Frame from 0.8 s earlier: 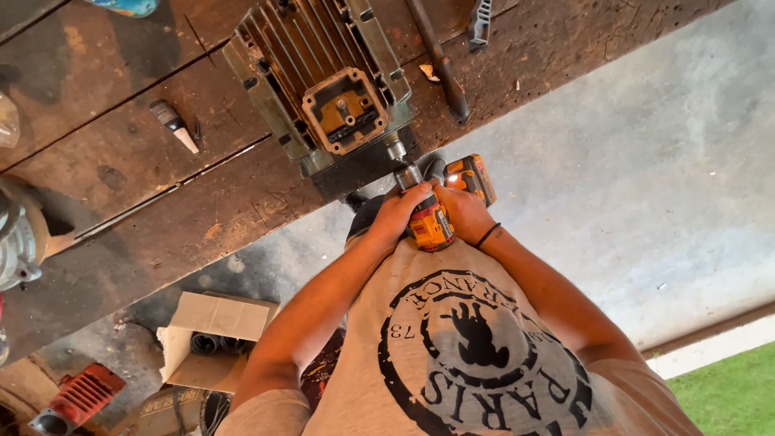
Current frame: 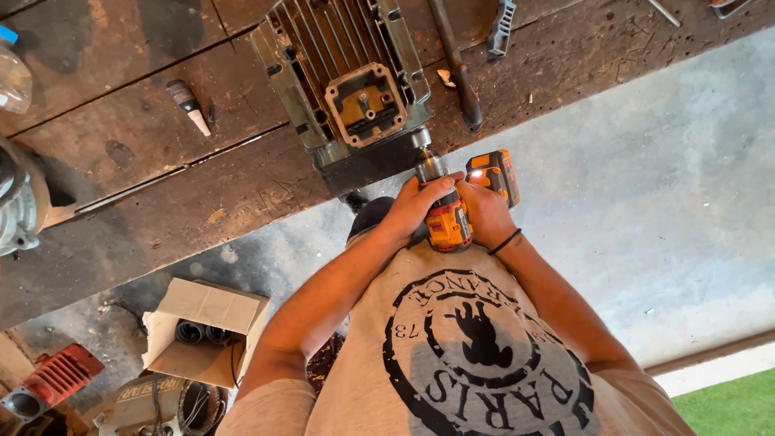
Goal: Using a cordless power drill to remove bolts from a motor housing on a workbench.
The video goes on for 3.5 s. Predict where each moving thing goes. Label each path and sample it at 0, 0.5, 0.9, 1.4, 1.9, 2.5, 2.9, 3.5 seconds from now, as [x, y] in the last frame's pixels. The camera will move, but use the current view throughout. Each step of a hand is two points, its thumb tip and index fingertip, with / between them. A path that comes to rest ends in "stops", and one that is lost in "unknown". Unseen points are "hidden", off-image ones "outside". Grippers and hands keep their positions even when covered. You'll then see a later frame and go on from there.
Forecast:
orange and black cordless drill: [446, 216] [435, 214] [455, 218] [434, 213] [441, 213] [401, 225] [388, 239] [424, 242]
left hand: [466, 181]/[460, 182] [447, 176]/[442, 179] [467, 177]/[467, 180] [444, 174]/[441, 179] [446, 178]/[449, 181] [402, 193]/[399, 195] [390, 204]/[386, 208] [438, 218]/[434, 209]
right hand: [454, 200]/[461, 205] [439, 207]/[445, 203] [462, 189]/[470, 199] [443, 208]/[448, 200] [455, 199]/[460, 200] [412, 225]/[416, 213] [397, 239]/[401, 224] [430, 230]/[429, 222]

